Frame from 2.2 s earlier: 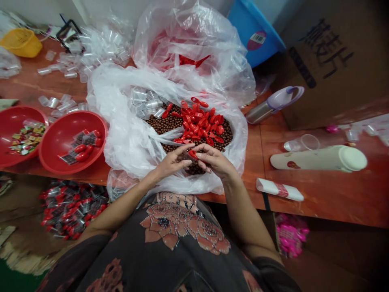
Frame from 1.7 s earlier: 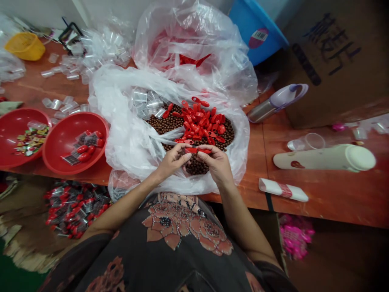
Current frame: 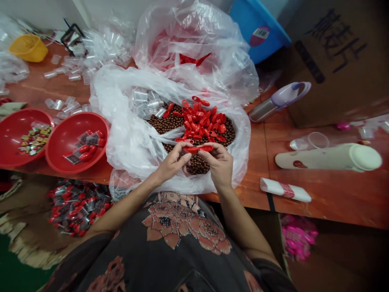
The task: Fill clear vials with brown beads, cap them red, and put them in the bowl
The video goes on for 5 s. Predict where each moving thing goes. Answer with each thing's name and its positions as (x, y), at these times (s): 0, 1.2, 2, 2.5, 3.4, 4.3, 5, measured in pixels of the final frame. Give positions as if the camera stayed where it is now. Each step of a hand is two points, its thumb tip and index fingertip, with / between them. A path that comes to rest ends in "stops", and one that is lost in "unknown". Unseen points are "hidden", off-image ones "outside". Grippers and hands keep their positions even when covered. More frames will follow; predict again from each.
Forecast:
clear plastic vial: (186, 155) (186, 160) (183, 160) (185, 162) hidden (79, 133) (79, 133)
red plastic cap: (191, 150) (192, 155) (187, 155) (188, 153) hidden (86, 134) (86, 134)
red plastic cap: hidden hidden hidden hidden hidden (205, 145) (214, 152)
left hand: (191, 156)/(192, 147) (192, 164)/(199, 147) (188, 160)/(192, 152) (181, 142)/(193, 148) (64, 112)/(69, 124) (167, 122)/(166, 114) (190, 158)/(188, 158)
right hand: (199, 151)/(203, 146) (200, 162)/(196, 158) (195, 160)/(193, 154) (180, 170)/(187, 148) (187, 149)/(184, 143) (195, 144)/(199, 143) (215, 156)/(215, 144)

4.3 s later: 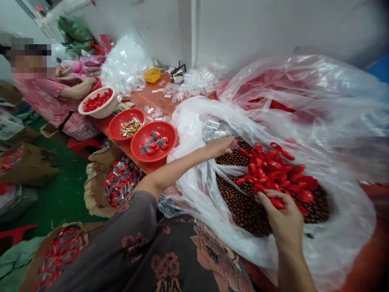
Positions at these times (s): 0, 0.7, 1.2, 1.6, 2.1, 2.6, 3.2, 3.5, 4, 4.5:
clear plastic vial: hidden (238, 199) (260, 208) (267, 210) (242, 213) (267, 218) (258, 207) (258, 206) (253, 207) (244, 210)
red plastic cap: (277, 202) (281, 215) (308, 235) (305, 232) (296, 227) (306, 233) (273, 210) (273, 209) (263, 205) (253, 203)
left hand: (232, 153)/(234, 145) (244, 203)/(241, 201) (270, 217)/(267, 212) (273, 214)/(270, 207) (246, 213)/(247, 213) (269, 222)/(270, 217) (259, 211)/(262, 206) (258, 211)/(259, 205) (257, 213)/(256, 206) (257, 210)/(256, 210)
right hand: (261, 193)/(266, 193) (287, 224)/(291, 208) (321, 239)/(325, 234) (316, 235)/(322, 230) (305, 230)/(312, 222) (313, 236)/(321, 225) (279, 219)/(285, 203) (277, 219)/(283, 204) (248, 218)/(266, 199) (237, 217)/(254, 199)

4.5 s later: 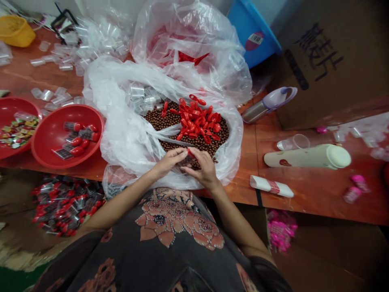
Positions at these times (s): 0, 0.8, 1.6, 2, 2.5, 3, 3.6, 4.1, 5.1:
clear plastic vial: (188, 160) (185, 161) (184, 158) (179, 159) (157, 156) (110, 133) (71, 130) stops
red plastic cap: (191, 152) (188, 153) (187, 149) (180, 149) (159, 147) (109, 122) (60, 128) stops
clear plastic vial: hidden hidden hidden hidden hidden hidden hidden (166, 148) (201, 153)
red plastic cap: hidden hidden hidden hidden hidden hidden hidden (205, 132) (217, 148)
left hand: (189, 155)/(191, 155) (185, 147)/(191, 157) (180, 138)/(195, 146) (180, 139)/(189, 143) (145, 130)/(163, 135) (94, 111)/(103, 109) (150, 111)/(151, 112) (166, 148)/(169, 148) (199, 154)/(201, 152)
right hand: (182, 168)/(187, 148) (190, 149)/(189, 148) (183, 158)/(187, 140) (172, 163)/(177, 144) (153, 160)/(157, 144) (141, 148)/(140, 122) (161, 113)/(160, 111) (198, 135)/(204, 121) (219, 151)/(217, 142)

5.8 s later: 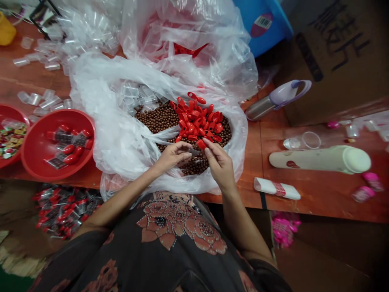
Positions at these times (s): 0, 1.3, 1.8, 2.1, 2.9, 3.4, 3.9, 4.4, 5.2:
clear plastic vial: (194, 152) (182, 160) (180, 160) (175, 162) (107, 157) (51, 152) stops
red plastic cap: (202, 145) (184, 151) (180, 151) (175, 153) (107, 157) (50, 160) stops
clear plastic vial: hidden hidden hidden hidden hidden hidden (173, 149) (194, 155) (197, 155)
red plastic cap: hidden hidden hidden hidden hidden hidden (211, 126) (227, 157) (219, 153)
left hand: (192, 154)/(191, 147) (178, 143)/(191, 147) (176, 142)/(185, 144) (170, 145)/(180, 143) unknown
right hand: (206, 150)/(202, 138) (178, 164)/(180, 145) (172, 168)/(174, 145) (168, 171)/(166, 150) (166, 149)/(162, 135) (188, 137)/(187, 134) (209, 127)/(218, 116) (225, 157)/(235, 148) (221, 156)/(219, 149)

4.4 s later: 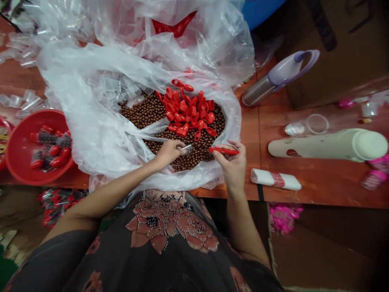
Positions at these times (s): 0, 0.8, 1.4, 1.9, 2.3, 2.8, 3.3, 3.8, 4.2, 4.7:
clear plastic vial: (187, 149) (189, 149) (182, 150) (179, 154) (176, 156) (173, 159) (173, 162) (111, 146) (50, 131) (50, 131)
red plastic cap: (220, 150) (213, 145) (193, 143) (185, 148) (180, 149) (174, 149) (172, 152) (34, 131) (51, 138) (51, 138)
left hand: (186, 152)/(187, 149) (187, 154)/(188, 147) (172, 160)/(175, 150) (170, 163)/(173, 153) (166, 154)/(171, 154) (160, 148)/(171, 143) (160, 147)/(171, 144) outside/(12, 128) (124, 99)/(126, 102) (150, 121)/(154, 117)
right hand: (215, 151)/(226, 141) (211, 150)/(210, 142) (187, 152)/(184, 141) (179, 159)/(173, 145) (169, 169)/(169, 146) (168, 160)/(168, 147) (157, 173)/(156, 150) (164, 156)/(160, 140) (175, 137)/(171, 129) (164, 129)/(164, 112)

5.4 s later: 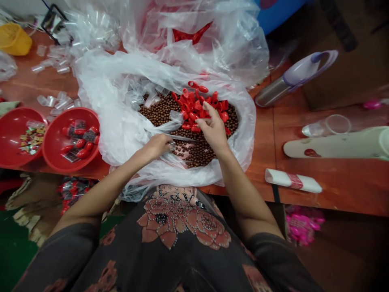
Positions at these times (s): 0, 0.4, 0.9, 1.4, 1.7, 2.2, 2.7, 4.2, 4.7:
clear plastic vial: (171, 146) (191, 150) (202, 147) (202, 144) (194, 140) (191, 139) (191, 144) (184, 151) (179, 153)
red plastic cap: hidden hidden hidden hidden (211, 132) (207, 133) (200, 135) (185, 140) (179, 143)
left hand: (172, 147)/(174, 146) (192, 148)/(193, 149) (204, 148)/(206, 145) (202, 146)/(200, 141) (193, 147)/(191, 136) (189, 145)/(188, 135) (191, 149)/(190, 140) (180, 135)/(191, 130) (176, 134)/(186, 132)
right hand: (200, 117)/(202, 104) (226, 132)/(221, 126) (224, 130)/(218, 126) (213, 129)/(209, 124) (206, 132)/(207, 130) (208, 129)/(213, 113) (207, 134)/(212, 128) (187, 148)/(185, 129) (172, 158)/(173, 135)

